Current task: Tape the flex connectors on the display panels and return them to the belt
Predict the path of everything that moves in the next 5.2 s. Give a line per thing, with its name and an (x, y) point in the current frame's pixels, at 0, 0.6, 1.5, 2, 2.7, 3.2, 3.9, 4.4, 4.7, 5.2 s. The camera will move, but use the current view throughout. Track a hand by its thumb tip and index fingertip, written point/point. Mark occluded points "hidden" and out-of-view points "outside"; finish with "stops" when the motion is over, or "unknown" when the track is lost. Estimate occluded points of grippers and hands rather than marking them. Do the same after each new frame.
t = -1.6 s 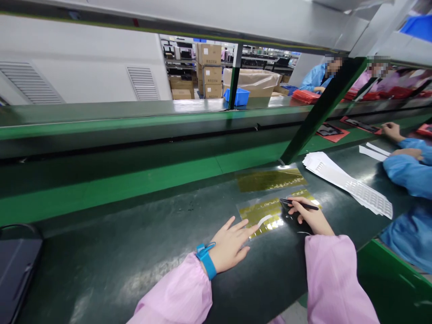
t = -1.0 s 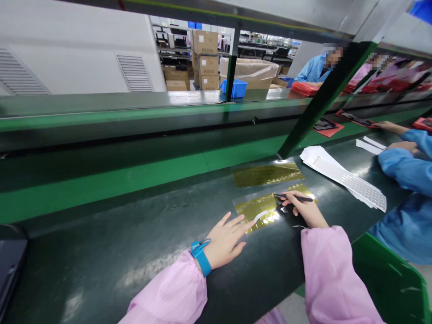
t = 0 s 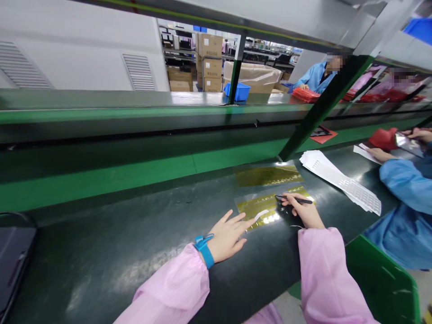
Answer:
black tweezers: (294, 199) (281, 201) (231, 195) (238, 192) stops
white tape strip: (261, 213) (232, 193) (173, 204) stops
small yellow tape piece: hidden (259, 200) (218, 193) (227, 186) hidden hidden hidden hidden (222, 191) (219, 188)
left hand: (244, 241)/(256, 220) (228, 221)/(230, 203) (162, 222)/(169, 215) (159, 220)/(168, 215) stops
right hand: (286, 195)/(283, 196) (272, 196)/(267, 195) (232, 193)/(230, 192) (238, 189)/(237, 190) (237, 188)/(237, 192) (236, 188)/(237, 192) (235, 188)/(236, 193) (235, 188)/(235, 193) (235, 189)/(235, 193) (238, 187)/(234, 189)

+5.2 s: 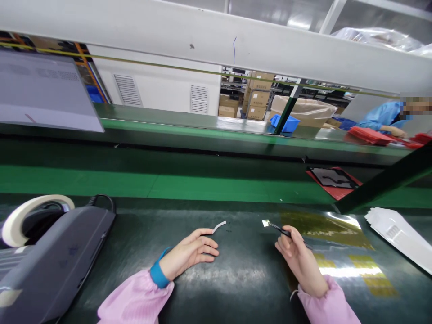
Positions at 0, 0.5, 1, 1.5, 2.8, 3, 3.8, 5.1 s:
black tweezers: (286, 233) (307, 196) (320, 180) (283, 179) (280, 253) (277, 256) (259, 260) (240, 271)
white tape strip: (219, 225) (218, 225) (219, 224) (205, 202) (166, 195) (159, 194) (231, 235) (209, 213)
small yellow tape piece: (266, 222) hidden hidden hidden hidden (246, 236) (231, 251) hidden
display panel with flex cable: (333, 178) (333, 178) (315, 175) (271, 171) (219, 222) (202, 239) (202, 215) (198, 214)
red bubble wrap bag: (336, 184) (336, 184) (316, 177) (269, 173) (228, 233) (220, 244) (217, 239) (217, 239)
left hand: (209, 239)/(213, 234) (208, 236)/(213, 233) (207, 232)/(215, 232) (207, 232)/(206, 214) unknown
right hand: (292, 230)/(283, 229) (300, 196)/(300, 194) (314, 183)/(311, 186) (280, 179)/(278, 174) (281, 244)/(260, 237) (276, 245)/(262, 244) (253, 256)/(256, 263) (235, 272)/(236, 283)

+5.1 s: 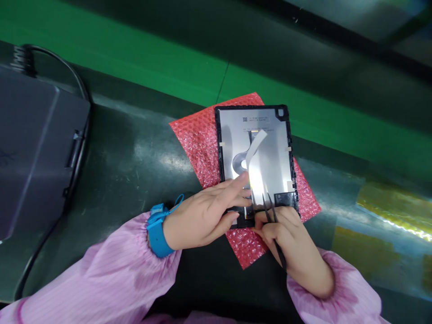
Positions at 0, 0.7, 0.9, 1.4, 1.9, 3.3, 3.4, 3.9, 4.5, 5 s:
black tweezers: (275, 233) (288, 228) (294, 236) (279, 237) (266, 242) (298, 255) (296, 255) (296, 255) (294, 256) (296, 260)
white tape strip: (254, 147) (290, 185) (289, 186) (277, 164) (276, 162) (264, 196) (272, 197) (280, 198) (281, 200) (290, 219)
small yellow tape piece: hidden hidden hidden (285, 203) (275, 208) hidden hidden hidden (252, 214) (252, 212)
display panel with flex cable: (256, 164) (256, 165) (256, 164) (257, 166) (257, 168) (257, 157) stops
left hand: (235, 213)/(254, 173) (232, 212)/(272, 198) (230, 211)/(271, 197) (231, 211)/(265, 185) (231, 210)/(266, 185) (219, 221)/(255, 202) (223, 223)/(257, 199) (231, 223)/(262, 196) (231, 223)/(262, 196) (235, 228)/(269, 215)
right hand: (265, 228)/(266, 244) (262, 232)/(268, 240) (265, 235)/(261, 243) (267, 242)/(257, 250) (260, 240)/(253, 247) (290, 251)/(289, 246) (289, 251)/(288, 246) (285, 248)/(284, 247) (280, 249)/(283, 248) (280, 249)/(277, 253)

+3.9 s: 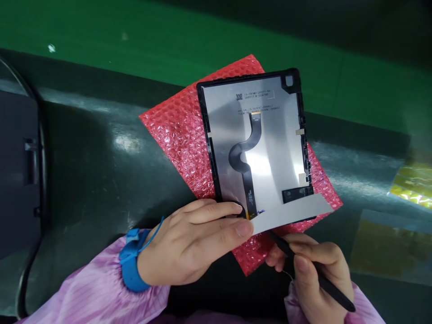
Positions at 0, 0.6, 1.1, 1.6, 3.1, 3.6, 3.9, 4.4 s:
black tweezers: (311, 269) (308, 271) (310, 272) (366, 270) (257, 149) (256, 148) (262, 140) (297, 121)
white tape strip: (290, 212) (291, 214) (305, 236) (290, 202) (227, 180) (230, 180) (231, 178) (233, 174)
display panel with flex cable: (256, 149) (257, 148) (259, 148) (257, 160) (245, 177) (246, 176) (246, 175) (248, 183)
left hand: (227, 237)/(262, 224) (227, 237)/(263, 222) (233, 242)/(275, 236) (214, 229)/(261, 217) (209, 195)/(233, 182) (219, 198)/(237, 183) (219, 197)/(237, 183) (226, 214)/(245, 208)
right hand: (296, 258)/(296, 259) (291, 259)/(294, 260) (290, 258)/(287, 262) (373, 290)/(349, 268) (208, 181)/(259, 157) (207, 178)/(258, 156) (212, 165)/(259, 147) (264, 96)/(278, 112)

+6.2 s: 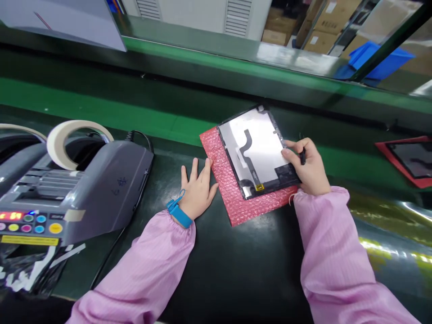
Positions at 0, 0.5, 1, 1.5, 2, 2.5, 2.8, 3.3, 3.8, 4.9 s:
black tweezers: (302, 155) (281, 164) (294, 141) (290, 142) (410, 299) outside outside outside (362, 171) (320, 228)
display panel with flex cable: (258, 151) (247, 170) (265, 128) (269, 119) (322, 125) stops
red bubble wrap bag: (248, 169) (245, 179) (258, 141) (260, 124) (312, 130) stops
display panel with flex cable: (415, 158) (415, 158) (415, 158) (415, 158) (415, 158) (415, 158) (415, 158) (415, 158) (365, 140) (261, 164)
red bubble wrap bag: (410, 163) (410, 163) (410, 163) (410, 163) (410, 163) (410, 163) (410, 163) (410, 163) (357, 144) (252, 166)
small yellow tape piece: hidden hidden hidden hidden hidden hidden (393, 247) (403, 247) hidden hidden
left hand: (215, 183)/(210, 161) (213, 183)/(209, 160) (210, 182)/(209, 163) (209, 181)/(210, 166) (254, 208)/(262, 201) (324, 259)/(342, 254) (324, 259)/(343, 255) (324, 262)/(338, 254) (326, 270)/(339, 259) (265, 166)/(265, 164)
right hand: (280, 151)/(295, 155) (265, 165)/(281, 162) (282, 136)/(294, 140) (279, 134)/(285, 141) (402, 281)/(385, 258) (419, 256)/(409, 259) (414, 253)/(405, 257) outside/(428, 268) (365, 167)/(353, 164) (303, 218)/(300, 220)

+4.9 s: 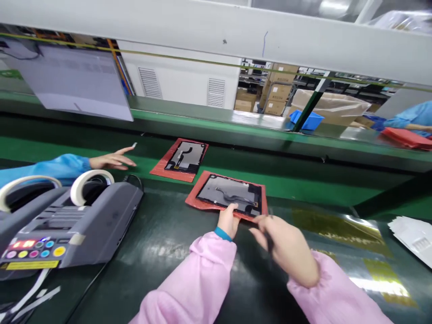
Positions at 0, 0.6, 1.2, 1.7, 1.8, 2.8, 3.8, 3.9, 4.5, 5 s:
black tweezers: (268, 236) (288, 306) outside outside outside outside outside outside outside (234, 300)
display panel with flex cable: (231, 193) (212, 257) (208, 256) (206, 254) (206, 255) (207, 254) (211, 254) (209, 256) (199, 264) (199, 264)
red bubble wrap bag: (227, 197) (213, 262) (211, 254) stops
small yellow tape piece: hidden (249, 286) (217, 306) (209, 306) (209, 306) (209, 305) (210, 304) (208, 306) (208, 312) hidden
white tape strip: hidden (46, 282) (46, 282) (46, 282) (46, 282) (46, 282) (46, 282) (46, 282) (54, 283) (205, 309)
left hand: (236, 195)/(237, 195) (189, 270)/(181, 242) (198, 323)/(210, 286) outside/(210, 283) outside/(210, 284) (204, 323)/(210, 291) (200, 322)/(218, 308) outside/(220, 306) (41, 299)/(48, 302) outside
right hand: (255, 229)/(256, 233) (269, 292)/(267, 301) (236, 316)/outside (224, 319)/outside (224, 319)/outside (222, 320)/outside (237, 307)/(244, 317) (236, 309)/(242, 319) (245, 318)/(236, 313) (205, 314)/(228, 303)

